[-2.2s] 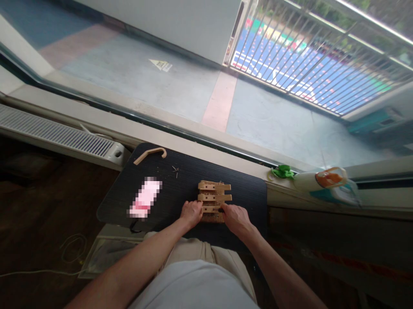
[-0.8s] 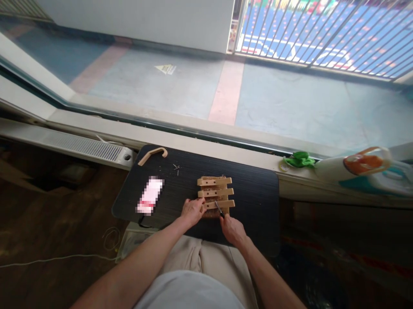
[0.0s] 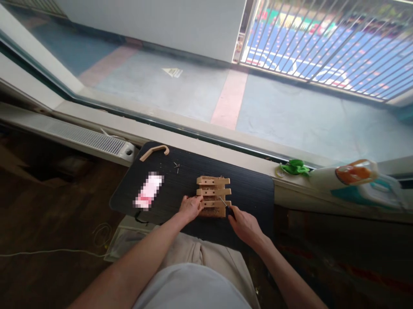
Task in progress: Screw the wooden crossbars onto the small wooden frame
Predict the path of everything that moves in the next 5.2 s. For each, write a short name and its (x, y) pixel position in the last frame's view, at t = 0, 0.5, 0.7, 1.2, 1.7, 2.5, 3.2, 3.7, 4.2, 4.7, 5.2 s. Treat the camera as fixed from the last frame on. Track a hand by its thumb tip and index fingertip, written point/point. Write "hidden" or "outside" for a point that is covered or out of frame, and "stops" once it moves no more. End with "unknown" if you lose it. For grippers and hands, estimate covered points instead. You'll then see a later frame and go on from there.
black-handled screwdriver: (228, 208) (228, 211) (231, 212) (231, 213) (229, 213) (223, 209) (220, 209) (217, 205) stops
right hand: (230, 215)/(229, 209) (229, 214)/(225, 210) (232, 215)/(227, 211) (233, 217)/(229, 211) (230, 216)/(225, 210) (224, 211)/(219, 207) (223, 210)/(218, 209) (218, 205)/(219, 205) (219, 204)/(219, 206) (222, 206)/(220, 208) (223, 205)/(220, 208)

